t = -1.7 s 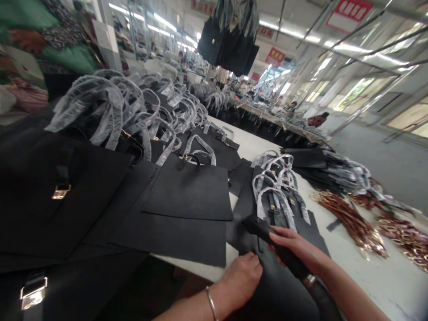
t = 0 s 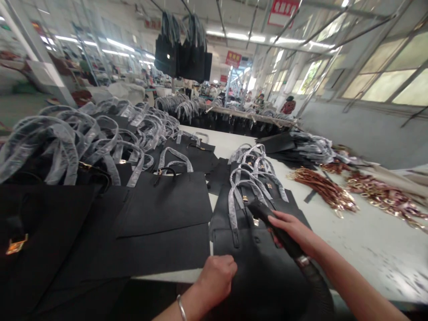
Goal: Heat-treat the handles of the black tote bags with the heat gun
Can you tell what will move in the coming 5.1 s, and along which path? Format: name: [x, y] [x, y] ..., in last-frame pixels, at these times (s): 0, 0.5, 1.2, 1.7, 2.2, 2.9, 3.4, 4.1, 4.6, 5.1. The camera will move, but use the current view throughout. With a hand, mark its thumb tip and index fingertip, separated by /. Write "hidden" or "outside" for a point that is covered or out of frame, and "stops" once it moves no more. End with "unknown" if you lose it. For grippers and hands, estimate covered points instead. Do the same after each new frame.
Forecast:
black heat gun with hose: [276, 227] [316, 267] [321, 256] [314, 243] [371, 291] outside [286, 267] [282, 265] [269, 267] [263, 265]
black tote bag panel with wrapped handle: [257, 276] [262, 278] [262, 275] [261, 273] [254, 270] [253, 270] [241, 254] [252, 265] [249, 277] [251, 274]
left hand: [231, 272]/[233, 277] [268, 252]/[274, 246] [268, 256]/[277, 252] [270, 256]/[279, 249] [257, 234]/[264, 229] [254, 237]/[260, 230] [232, 196]/[240, 198] [239, 229]/[233, 236] [243, 241]/[241, 247] [244, 253]/[240, 251]
right hand: [264, 218]/[262, 213] [305, 252]/[300, 247] [312, 239]/[311, 245] [307, 230]/[305, 233] [359, 276]/[347, 267] outside [290, 283]/[284, 256] [282, 274]/[281, 255] [269, 276]/[257, 249] [269, 270]/[260, 247]

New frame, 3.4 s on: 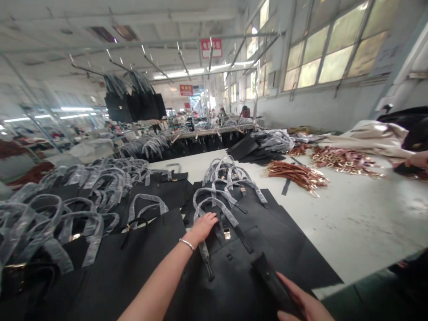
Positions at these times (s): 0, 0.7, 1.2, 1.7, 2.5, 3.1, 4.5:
black heat gun with hose: [276, 287] [273, 286] [251, 301] [248, 299] [252, 317] [271, 297] [308, 292]
black tote bag panel with wrapped handle: [234, 290] [241, 303] outside [238, 319] outside outside hidden
left hand: [208, 223]/[218, 221] [215, 263]/[215, 273] [219, 279]/[224, 285] [225, 293]/[223, 291] [229, 302]/[219, 279] [193, 291]/[185, 280] unknown
right hand: [280, 308]/[274, 272] [271, 300]/[271, 271] [248, 317]/[240, 280] [248, 307]/[245, 274] outside/[243, 287] [269, 311]/[269, 275] [303, 301]/[302, 270]

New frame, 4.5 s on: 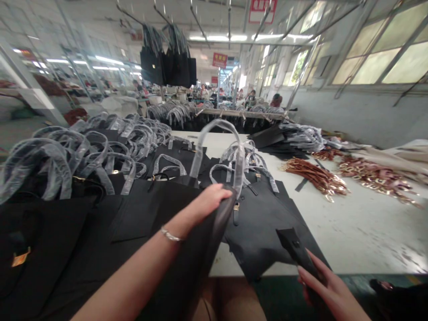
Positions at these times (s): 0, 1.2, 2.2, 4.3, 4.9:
black heat gun with hose: [302, 262] [239, 241] [210, 225] [270, 229] [279, 243]
black tote bag panel with wrapped handle: hidden [200, 262] [201, 255] [194, 233] [158, 204]
black tote bag panel with wrapped handle: [261, 227] [261, 227] [261, 227] [261, 227] [254, 236]
right hand: [298, 265]/[300, 248] [228, 234]/[228, 229] [199, 224]/[200, 223] [267, 232]/[272, 225] [276, 236]/[280, 229]

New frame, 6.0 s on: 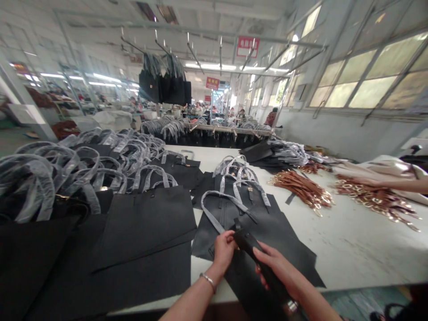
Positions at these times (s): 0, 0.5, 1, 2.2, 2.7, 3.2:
black heat gun with hose: [259, 260] [258, 252] [259, 253] [252, 252] [252, 255] [241, 250]
left hand: [239, 241]/[239, 236] [240, 241]/[239, 237] [239, 241]/[240, 236] [223, 222]/[222, 230] [219, 249]/[221, 244] [220, 252]/[218, 240]
right hand: [253, 242]/[250, 237] [252, 238]/[250, 234] [252, 240]/[248, 236] [245, 242]/[243, 233] [239, 246]/[237, 247] [230, 238]/[230, 239]

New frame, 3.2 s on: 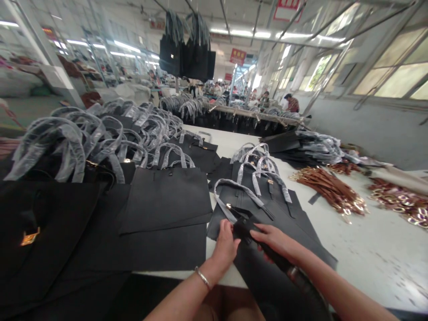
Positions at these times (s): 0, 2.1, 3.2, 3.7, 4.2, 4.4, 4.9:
black heat gun with hose: [262, 244] [267, 248] [282, 241] [289, 226] [298, 229] [290, 233] [368, 304]
black tote bag panel with wrapped handle: [267, 259] [253, 264] [245, 263] [241, 257] [244, 257] [243, 261] [238, 265]
left hand: [236, 240]/[236, 229] [224, 229]/[226, 234] [232, 231]/[232, 220] [236, 232]/[239, 220] [236, 230]/[239, 220] [237, 229]/[239, 222] [239, 222]/[240, 211]
right hand: [251, 231]/[249, 231] [251, 232]/[248, 234] [269, 223]/[269, 229] [278, 212]/[278, 217] [286, 213]/[285, 217] [279, 215]/[278, 219] [353, 281]/[345, 273]

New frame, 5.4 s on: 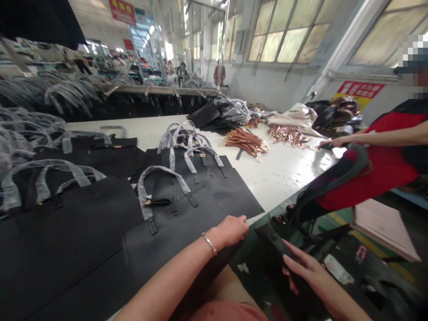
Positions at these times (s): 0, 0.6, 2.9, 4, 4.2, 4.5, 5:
black heat gun with hose: [284, 254] [267, 264] [221, 226] [197, 242] [200, 245] [185, 239] [172, 247]
black tote bag panel with wrapped handle: [184, 250] [184, 246] [156, 275] [157, 296] [158, 296] [156, 296] [158, 293]
left hand: [244, 240]/[246, 236] [240, 227]/[245, 226] [81, 300]/[86, 301] [158, 259]/[159, 246] [160, 259]/[159, 245] [160, 261]/[159, 248] [160, 264]/[159, 265]
right hand: [284, 254]/[279, 240] [266, 264]/[260, 245] [218, 238]/[219, 218] [188, 250]/[187, 232] [188, 251]/[187, 235] [172, 245]/[174, 227] [157, 255]/[158, 239]

